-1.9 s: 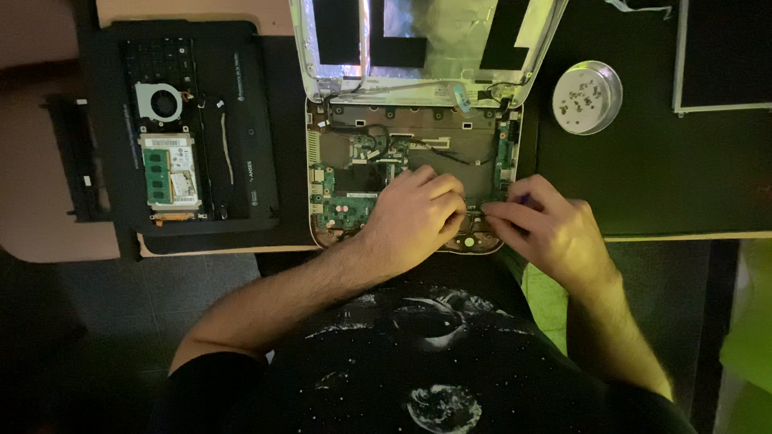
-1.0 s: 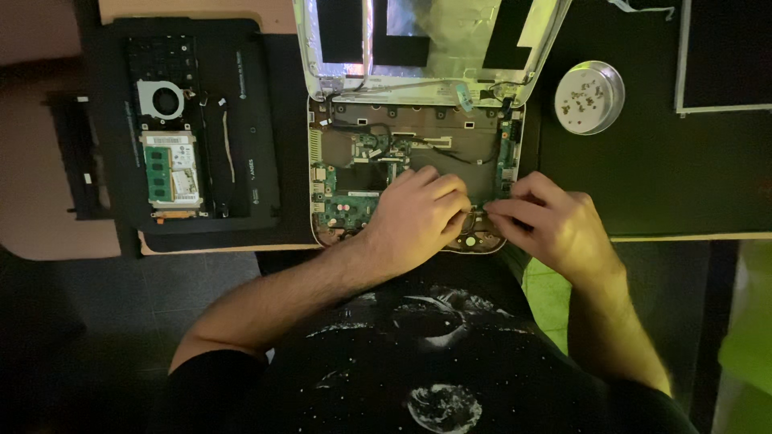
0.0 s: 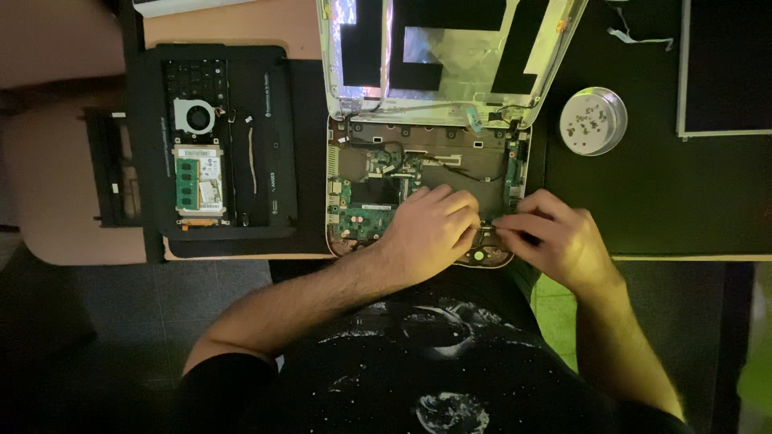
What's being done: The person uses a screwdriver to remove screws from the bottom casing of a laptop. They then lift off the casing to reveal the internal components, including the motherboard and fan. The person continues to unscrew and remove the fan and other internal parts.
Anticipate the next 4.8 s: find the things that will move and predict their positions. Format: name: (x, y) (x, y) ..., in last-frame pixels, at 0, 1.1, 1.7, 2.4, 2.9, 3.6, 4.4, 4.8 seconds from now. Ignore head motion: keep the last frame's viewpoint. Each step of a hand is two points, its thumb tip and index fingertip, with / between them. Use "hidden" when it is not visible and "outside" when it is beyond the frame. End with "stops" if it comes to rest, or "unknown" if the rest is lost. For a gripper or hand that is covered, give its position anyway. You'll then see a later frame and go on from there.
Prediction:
left hand: (481, 229)/(465, 227) (475, 226)/(466, 226) (479, 225)/(469, 226) (479, 218)/(472, 219) (477, 219)/(476, 212) (487, 222)/(479, 216) (466, 227)/(456, 228) (468, 224)/(456, 226)
right hand: (503, 227)/(501, 224) (504, 227)/(502, 226) (501, 228)/(499, 225) (516, 223)/(517, 223) (513, 228)/(515, 226) (507, 227)/(504, 226) (514, 227)/(512, 221) (515, 225)/(511, 219)

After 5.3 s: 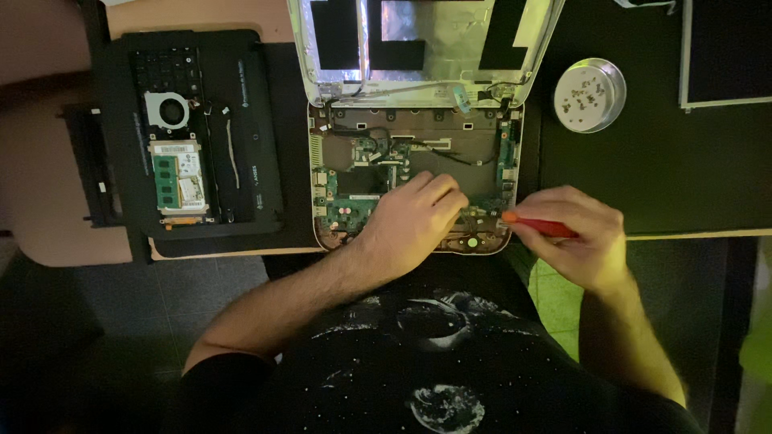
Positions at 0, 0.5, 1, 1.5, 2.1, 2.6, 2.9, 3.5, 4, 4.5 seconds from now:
orange-handled screwdriver: (538, 225) (523, 212) (511, 213) (502, 224) (512, 222) (511, 220) (510, 221) (508, 220) (511, 216) (505, 209)
right hand: (508, 228)/(509, 215) (494, 215)/(517, 203) (483, 214)/(503, 204) (502, 234)/(495, 215) (522, 235)/(534, 212) (521, 232)/(509, 211) (519, 236)/(518, 201) (534, 216)/(498, 214) (506, 231)/(517, 200) (485, 216)/(485, 194)

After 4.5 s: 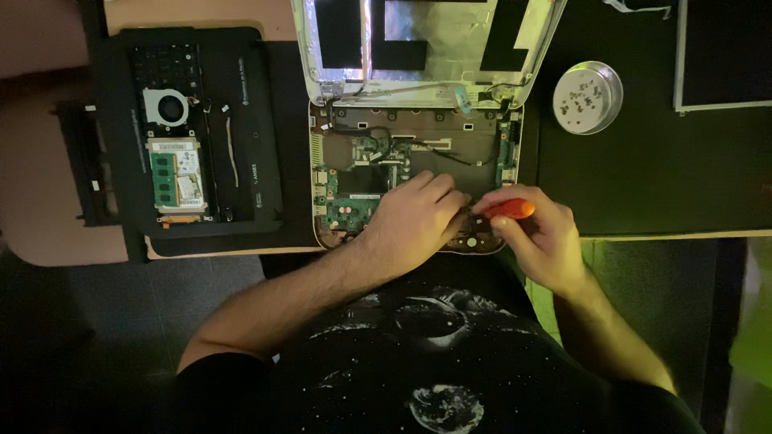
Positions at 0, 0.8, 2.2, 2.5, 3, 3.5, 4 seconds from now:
orange-handled screwdriver: (504, 210) (516, 206) (665, 108) (666, 104) (667, 98) (574, 111) (562, 115)
right hand: (484, 217)/(484, 195) (494, 208)/(492, 193) (645, 101)/(661, 96) (647, 97)/(663, 91) (651, 93)/(661, 88) (541, 119)/(623, 75) (531, 111)/(573, 98)

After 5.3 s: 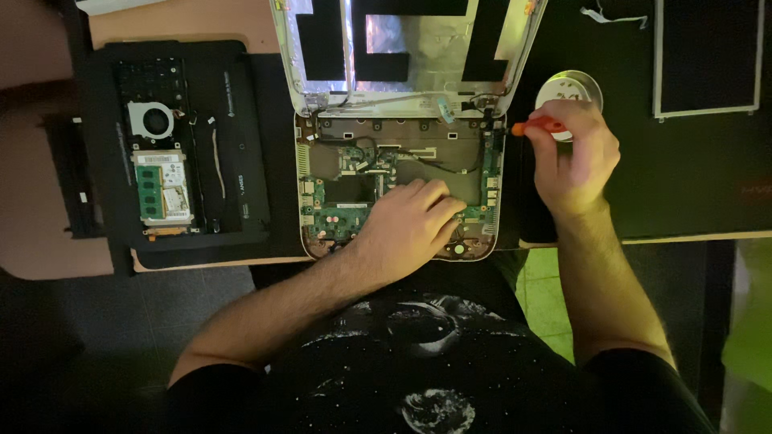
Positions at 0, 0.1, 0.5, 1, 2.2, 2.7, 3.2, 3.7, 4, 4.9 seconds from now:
orange-handled screwdriver: (536, 125) (535, 126) (533, 128) (521, 119) (529, 126) (531, 117) stops
right hand: (522, 123)/(543, 110) (521, 124)/(542, 111) (521, 124)/(543, 110) (523, 112)/(524, 97) (557, 117)/(531, 119) (566, 101)/(534, 106) (561, 107)/(520, 94) (541, 122)/(537, 101) (569, 104)/(527, 84) (559, 105)/(530, 101)

